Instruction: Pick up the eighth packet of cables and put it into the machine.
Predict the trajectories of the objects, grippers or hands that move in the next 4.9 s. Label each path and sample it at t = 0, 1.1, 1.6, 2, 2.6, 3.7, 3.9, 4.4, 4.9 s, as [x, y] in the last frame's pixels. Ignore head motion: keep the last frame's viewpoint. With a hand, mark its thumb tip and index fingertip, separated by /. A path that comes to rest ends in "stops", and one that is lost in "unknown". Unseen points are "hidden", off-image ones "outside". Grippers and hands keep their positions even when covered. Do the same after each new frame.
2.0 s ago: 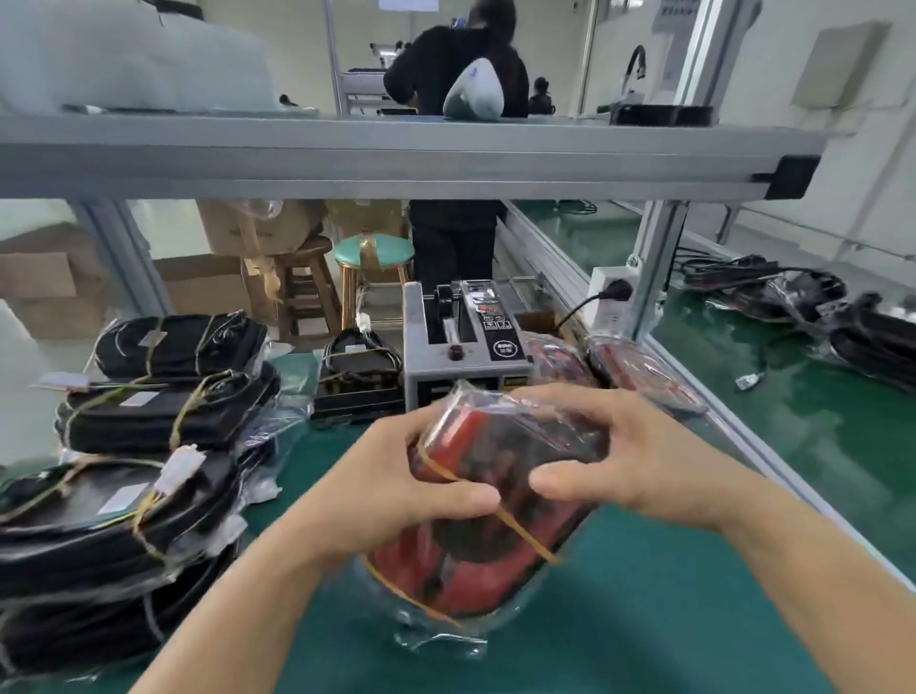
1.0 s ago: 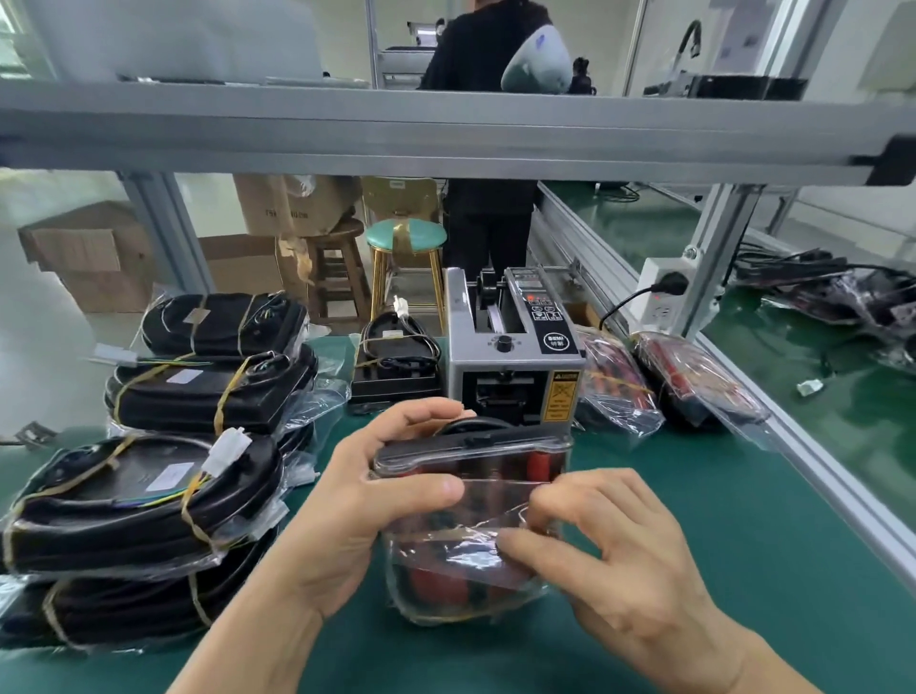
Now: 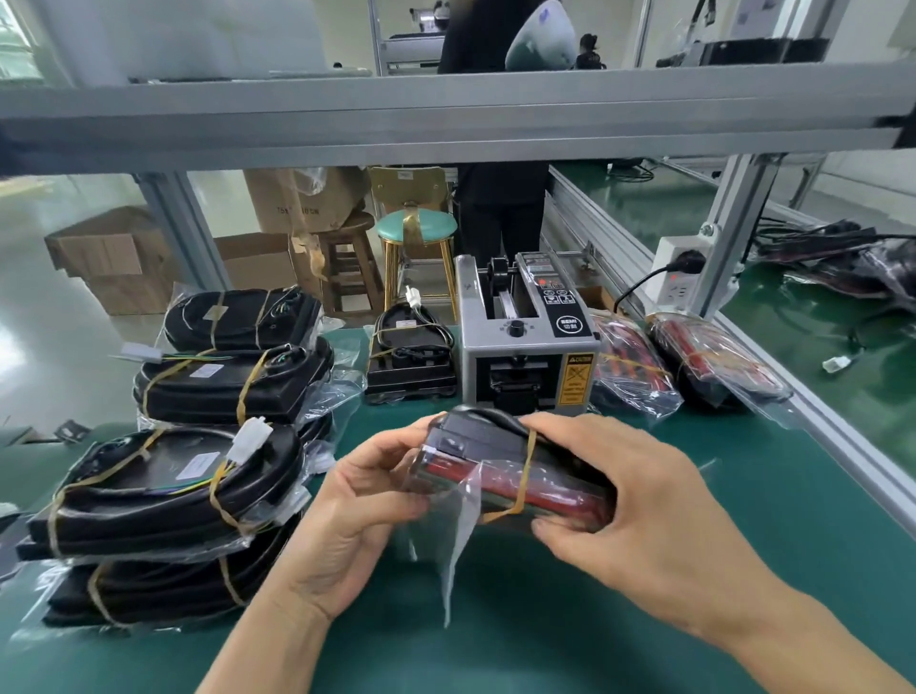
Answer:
bagged red tail light with black cable: [508, 475] [503, 522] [513, 505] [527, 478] [512, 485] [481, 527] [472, 528] [451, 537] [460, 529]
left hand: [431, 517]/[437, 438] [502, 555]/[512, 502] [551, 526]/[566, 446] [497, 539]/[466, 433] [487, 514]/[475, 527] [407, 564]/[383, 504] [402, 567]/[376, 507] [426, 532]/[428, 472] [408, 547]/[428, 484]
right hand: [540, 532]/[511, 421] [584, 504]/[569, 517] [612, 558]/[638, 427] [550, 538]/[577, 402] [526, 537]/[553, 418] [532, 421]/[528, 439] [522, 396]/[515, 419] [396, 488]/[398, 496] [528, 403]/[520, 415]

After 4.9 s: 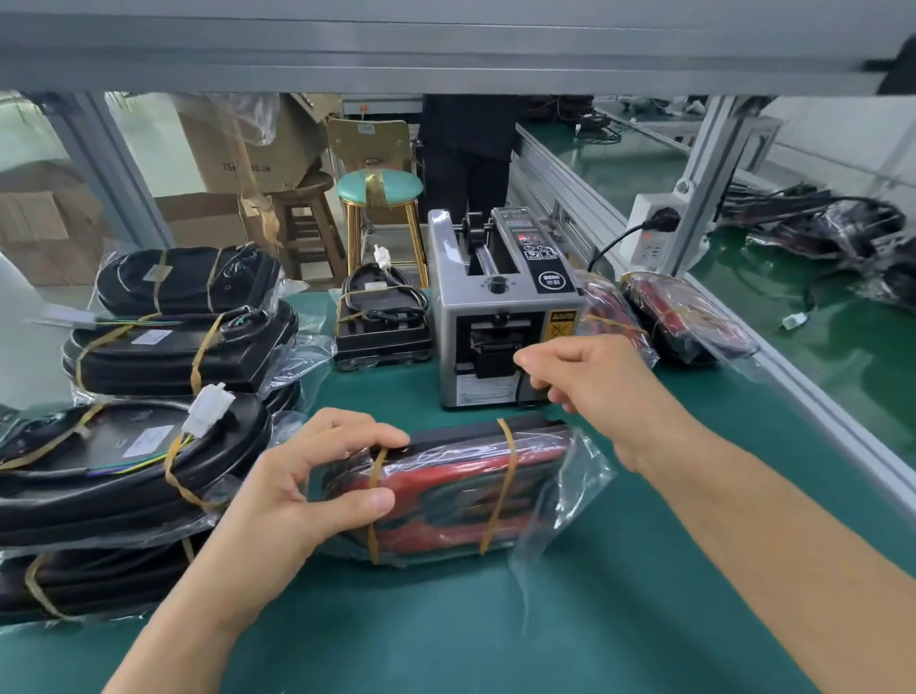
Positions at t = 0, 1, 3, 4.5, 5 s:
bagged red tail light with black cable: [451, 491] [493, 439] [303, 394] [12, 371] [84, 368]
left hand: [397, 512]/[414, 447] [435, 458]/[421, 370] [359, 491]/[379, 404] outside unknown
right hand: [515, 360]/[506, 372] [538, 511]/[526, 368] [392, 547]/[348, 486] [148, 436]/[102, 369] unknown

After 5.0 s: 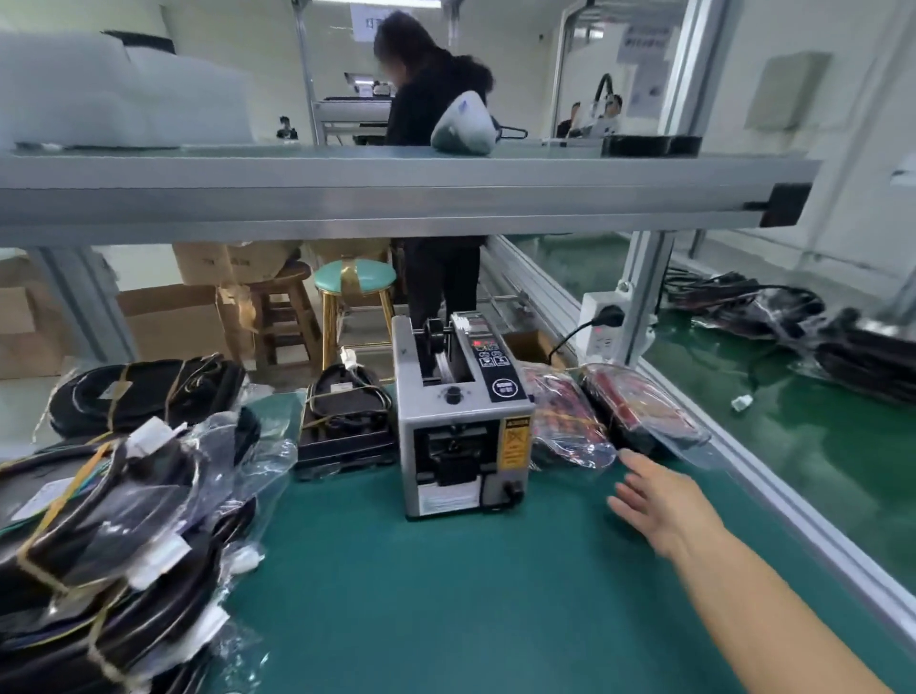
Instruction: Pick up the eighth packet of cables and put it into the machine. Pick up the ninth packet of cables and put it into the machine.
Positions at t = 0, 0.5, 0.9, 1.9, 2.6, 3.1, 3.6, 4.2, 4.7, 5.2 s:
bagged red tail light with black cable: [638, 409] [666, 443] [696, 479] [407, 624] [410, 620] [392, 634] [365, 622] [339, 624] [342, 616] [349, 627]

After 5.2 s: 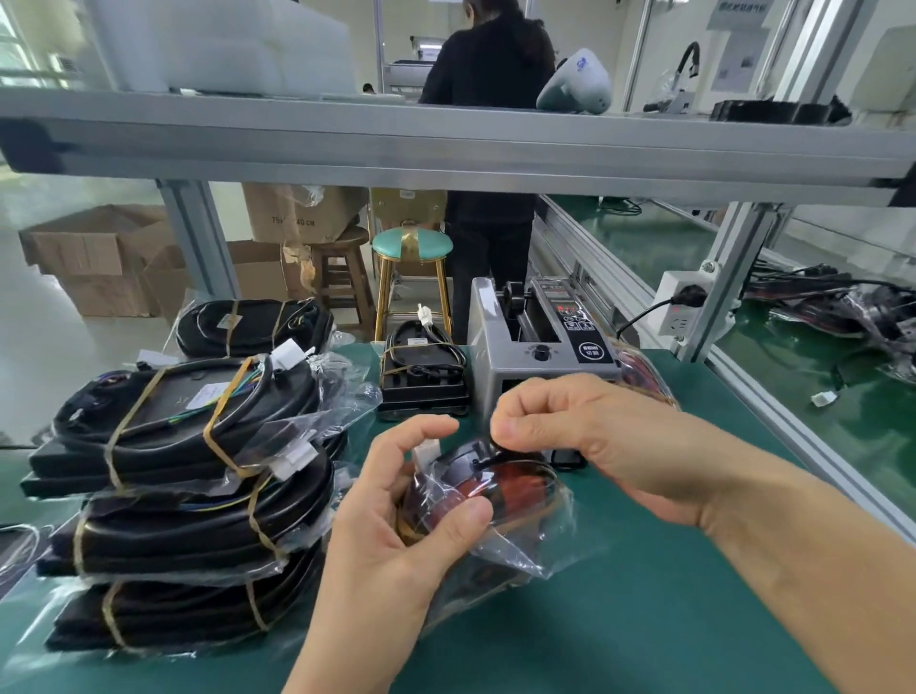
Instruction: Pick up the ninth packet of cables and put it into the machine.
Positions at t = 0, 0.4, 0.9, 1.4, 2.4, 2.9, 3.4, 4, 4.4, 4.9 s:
bagged red tail light with black cable: [479, 522] [477, 519] [480, 520] [477, 521] [483, 516] [487, 532] [493, 560] [476, 566] [476, 565] [513, 541]
left hand: [504, 521]/[465, 423] [508, 521]/[476, 440] [501, 517]/[498, 459] [498, 520]/[463, 439] [494, 517]/[476, 466] [442, 552]/[421, 469] [517, 608]/[507, 520] [442, 618]/[442, 546] [445, 620]/[439, 547] [523, 599]/[488, 520]
right hand: [480, 431]/[504, 463] [472, 446]/[498, 468] [468, 452]/[490, 473] [465, 452]/[493, 473] [468, 437]/[465, 388] [506, 564]/[487, 482] [493, 604]/[467, 518] [536, 398]/[548, 400] [535, 400]/[549, 406] [556, 406]/[555, 401]

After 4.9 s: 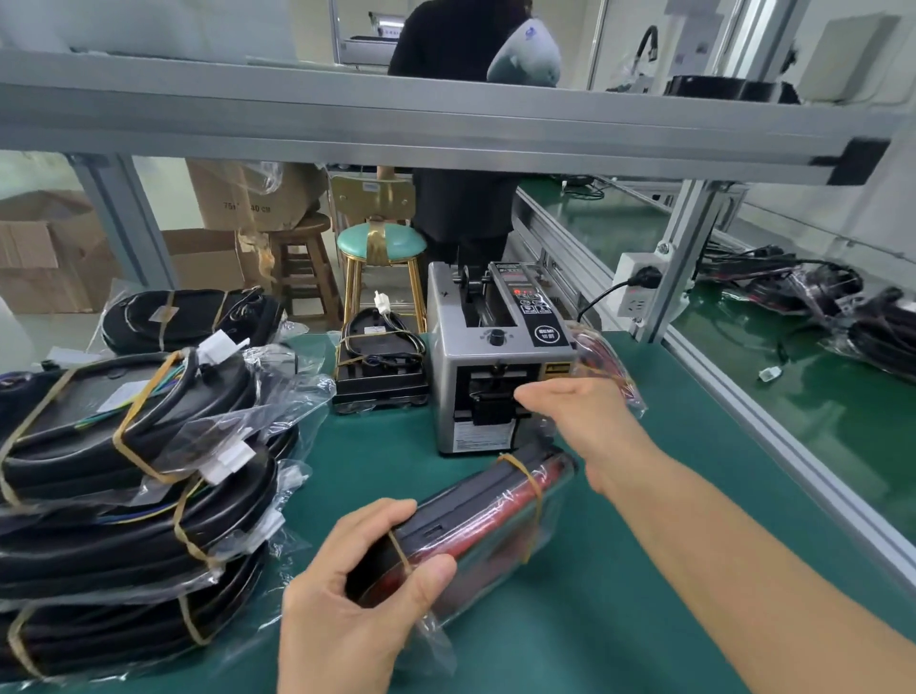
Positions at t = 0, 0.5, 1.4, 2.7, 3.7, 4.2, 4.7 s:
bagged red tail light with black cable: [465, 532] [402, 547] [382, 547] [433, 547] [437, 543] [446, 532] [437, 544]
left hand: [476, 590]/[439, 512] [392, 609]/[370, 537] [374, 602]/[350, 532] [465, 576]/[426, 547] [465, 575]/[429, 555] [470, 573]/[462, 553] [461, 578]/[451, 564]
right hand: [512, 391]/[511, 386] [502, 386]/[518, 389] [504, 383]/[509, 388] [441, 544]/[437, 542] [438, 546]/[434, 551] [441, 557]/[438, 552] [411, 533]/[423, 540]

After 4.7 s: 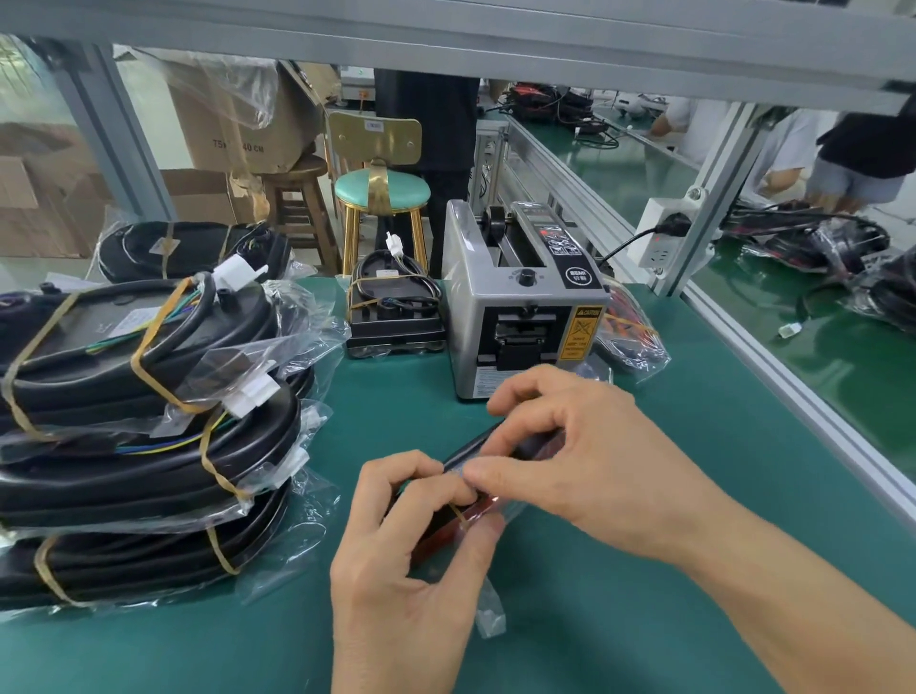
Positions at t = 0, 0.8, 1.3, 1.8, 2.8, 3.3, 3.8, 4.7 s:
bagged red tail light with black cable: [479, 479] [473, 489] [474, 490] [477, 492] [495, 494] [489, 491] [491, 480] [514, 480]
left hand: [504, 513]/[494, 500] [498, 514]/[469, 501] [503, 517]/[469, 499] [505, 520]/[493, 491] [519, 526]/[498, 489] [509, 522]/[496, 475] [491, 505]/[478, 446] [541, 493]/[568, 426]
right hand: [454, 468]/[463, 476] [461, 465]/[475, 474] [461, 458]/[482, 483] [459, 467]/[483, 493] [505, 457]/[495, 444] [494, 446]/[494, 450] [495, 461]/[497, 447] [576, 486]/[558, 497]

